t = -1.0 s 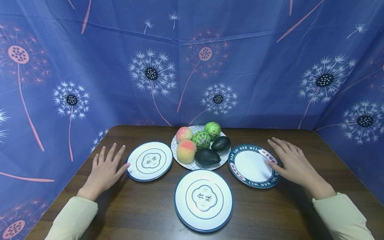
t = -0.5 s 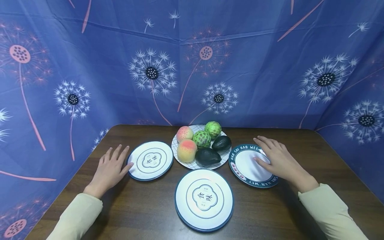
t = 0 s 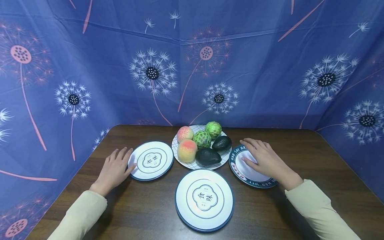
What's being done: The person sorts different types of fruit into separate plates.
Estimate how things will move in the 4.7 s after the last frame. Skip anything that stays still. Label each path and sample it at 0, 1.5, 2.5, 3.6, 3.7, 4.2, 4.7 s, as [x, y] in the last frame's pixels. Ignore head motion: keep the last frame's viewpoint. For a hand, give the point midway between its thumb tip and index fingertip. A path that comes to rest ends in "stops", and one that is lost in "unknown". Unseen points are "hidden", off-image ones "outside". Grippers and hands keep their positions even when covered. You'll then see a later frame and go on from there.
dark green avocado: [208, 157] [208, 157] [207, 157] [208, 156] [208, 156] [208, 153] [202, 150]
right hand: [247, 152] [212, 156] [207, 158] [207, 158] [207, 158] [207, 155] [201, 152]

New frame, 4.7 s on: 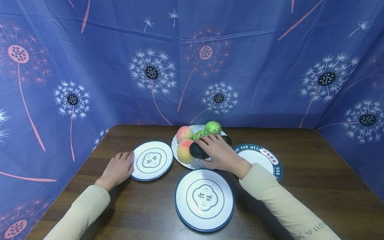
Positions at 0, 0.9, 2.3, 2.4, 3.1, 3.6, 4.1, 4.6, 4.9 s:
dark green avocado: [202, 150] [177, 155] [152, 166] [151, 167] [149, 167] [148, 167] [148, 164] stops
right hand: [201, 152] [176, 157] [151, 168] [149, 168] [147, 169] [147, 168] [149, 165] [154, 161] [160, 158]

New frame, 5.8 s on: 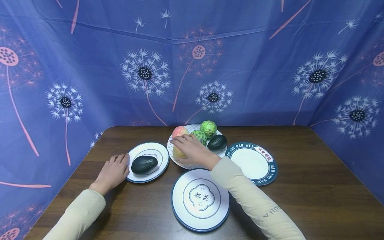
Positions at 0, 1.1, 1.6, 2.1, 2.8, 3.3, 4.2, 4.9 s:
dark green avocado: [217, 143] [217, 143] [216, 144] [216, 143] [215, 143] [215, 143] [215, 142] [210, 140]
right hand: [176, 152] [209, 145] [215, 144] [217, 144] [218, 144] [219, 144] [219, 142] [214, 140]

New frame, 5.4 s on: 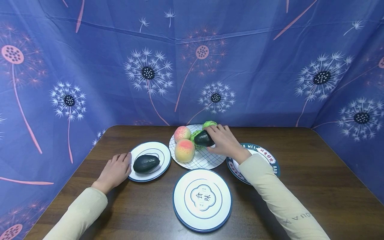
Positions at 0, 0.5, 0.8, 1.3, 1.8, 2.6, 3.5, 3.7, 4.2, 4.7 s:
dark green avocado: [205, 139] [192, 138] [185, 139] [172, 142] [162, 144] [156, 148] [155, 150] stops
right hand: [209, 139] [196, 139] [188, 139] [174, 142] [166, 144] [158, 148] [157, 151] stops

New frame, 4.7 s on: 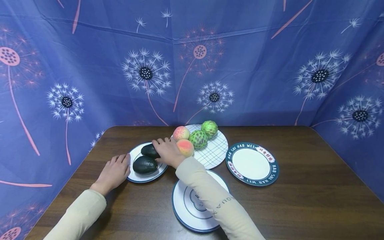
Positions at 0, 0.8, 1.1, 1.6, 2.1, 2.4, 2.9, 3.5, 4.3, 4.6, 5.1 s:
right hand: [156, 152] [165, 148] [173, 144] [187, 137] [197, 137] [199, 138] stops

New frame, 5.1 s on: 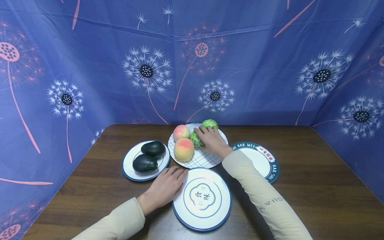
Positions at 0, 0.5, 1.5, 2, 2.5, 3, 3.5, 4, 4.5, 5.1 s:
bumpy green custard apple: [199, 139] [199, 137] [203, 138] [204, 145] [204, 152] [202, 160] [198, 171] [197, 181] [195, 187] [194, 189]
right hand: [201, 139] [201, 138] [207, 140] [207, 146] [209, 153] [206, 162] [203, 174] [201, 184] [199, 190] [198, 192]

